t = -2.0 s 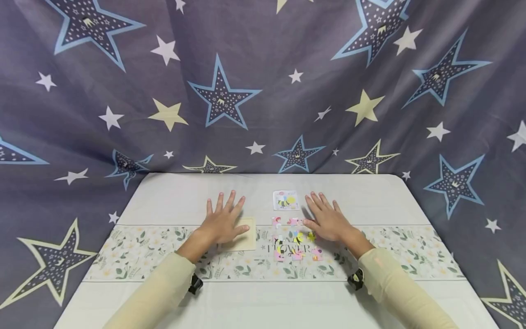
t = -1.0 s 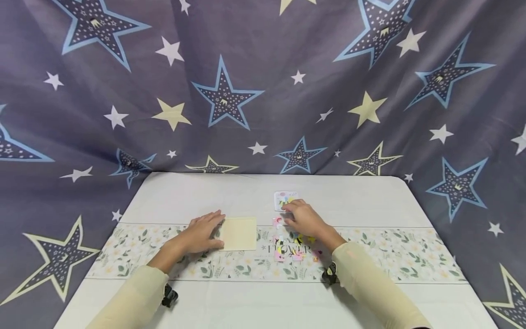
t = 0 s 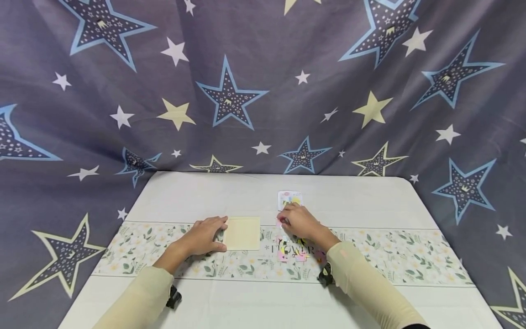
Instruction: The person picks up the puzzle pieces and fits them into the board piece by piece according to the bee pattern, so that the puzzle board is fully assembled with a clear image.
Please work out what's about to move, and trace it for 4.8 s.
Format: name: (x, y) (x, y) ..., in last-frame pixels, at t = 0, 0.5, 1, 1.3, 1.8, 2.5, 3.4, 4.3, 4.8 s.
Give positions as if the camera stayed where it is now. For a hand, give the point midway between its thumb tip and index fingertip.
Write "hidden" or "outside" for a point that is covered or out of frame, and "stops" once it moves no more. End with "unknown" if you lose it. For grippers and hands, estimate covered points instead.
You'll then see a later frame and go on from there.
puzzle piece with red flower part: (281, 221) (280, 221) (269, 222) (259, 223) (245, 225) (235, 224) stops
right hand: (274, 220) (271, 221) (264, 219) (254, 220) (241, 222) (229, 222) (227, 222) (243, 218) (260, 218)

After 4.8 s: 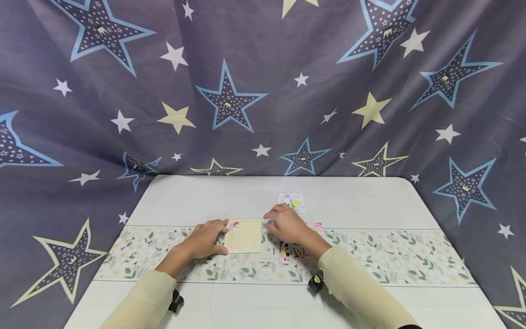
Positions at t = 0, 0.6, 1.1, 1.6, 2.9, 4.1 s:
pink and white puzzle piece: (299, 225) (299, 225) (299, 225) (299, 224) (297, 223) (277, 223)
right hand: (261, 220) (284, 218) (295, 219) (291, 224) (291, 221) (272, 220)

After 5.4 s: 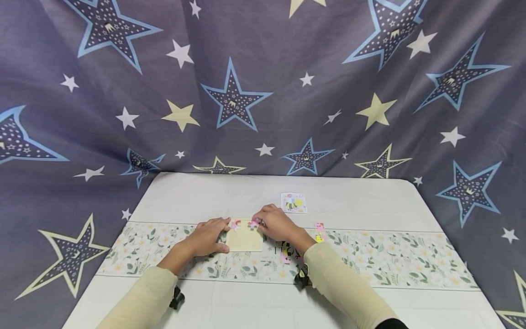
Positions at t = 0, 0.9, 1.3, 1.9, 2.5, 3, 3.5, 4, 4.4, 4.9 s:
right hand: (249, 222) (241, 222) (239, 223) (240, 223) (240, 223) (248, 220) (264, 220) (279, 219) (292, 218) (306, 221)

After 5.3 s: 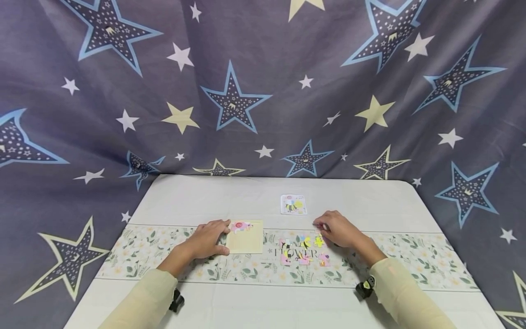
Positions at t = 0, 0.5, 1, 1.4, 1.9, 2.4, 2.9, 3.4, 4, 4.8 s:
pink corner puzzle piece: (320, 228) (320, 228) (317, 227) (310, 227) (300, 225) (292, 223) (280, 223) (267, 226) (257, 227) (254, 226)
right hand: (311, 226) (311, 227) (310, 226) (304, 224) (293, 223) (285, 221) (273, 221) (260, 224) (251, 225) (249, 226)

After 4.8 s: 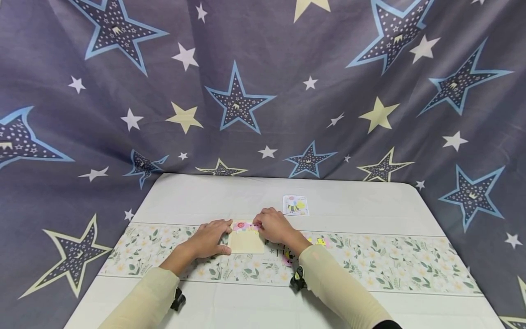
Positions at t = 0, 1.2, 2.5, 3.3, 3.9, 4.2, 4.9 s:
black and yellow striped puzzle piece: (287, 246) (287, 246) (287, 245) (287, 244) (273, 241) (265, 240) (246, 236)
right hand: (251, 226) (265, 225) (279, 243) (279, 242) (267, 238) (259, 237) (241, 234)

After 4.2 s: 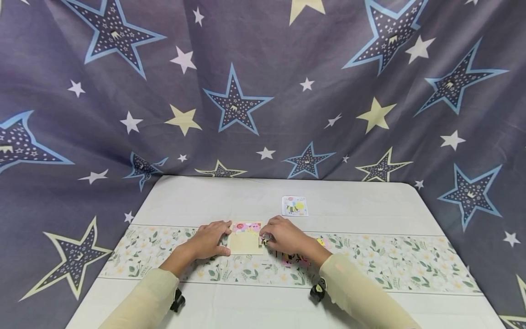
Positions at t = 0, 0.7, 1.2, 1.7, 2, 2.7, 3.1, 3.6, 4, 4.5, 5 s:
black and yellow striped puzzle piece: (264, 240) (245, 237) (237, 238) stops
right hand: (258, 238) (241, 235) (233, 235) (231, 236) (231, 236) (233, 235) (243, 232) (256, 231) (266, 230) (277, 232) (287, 234)

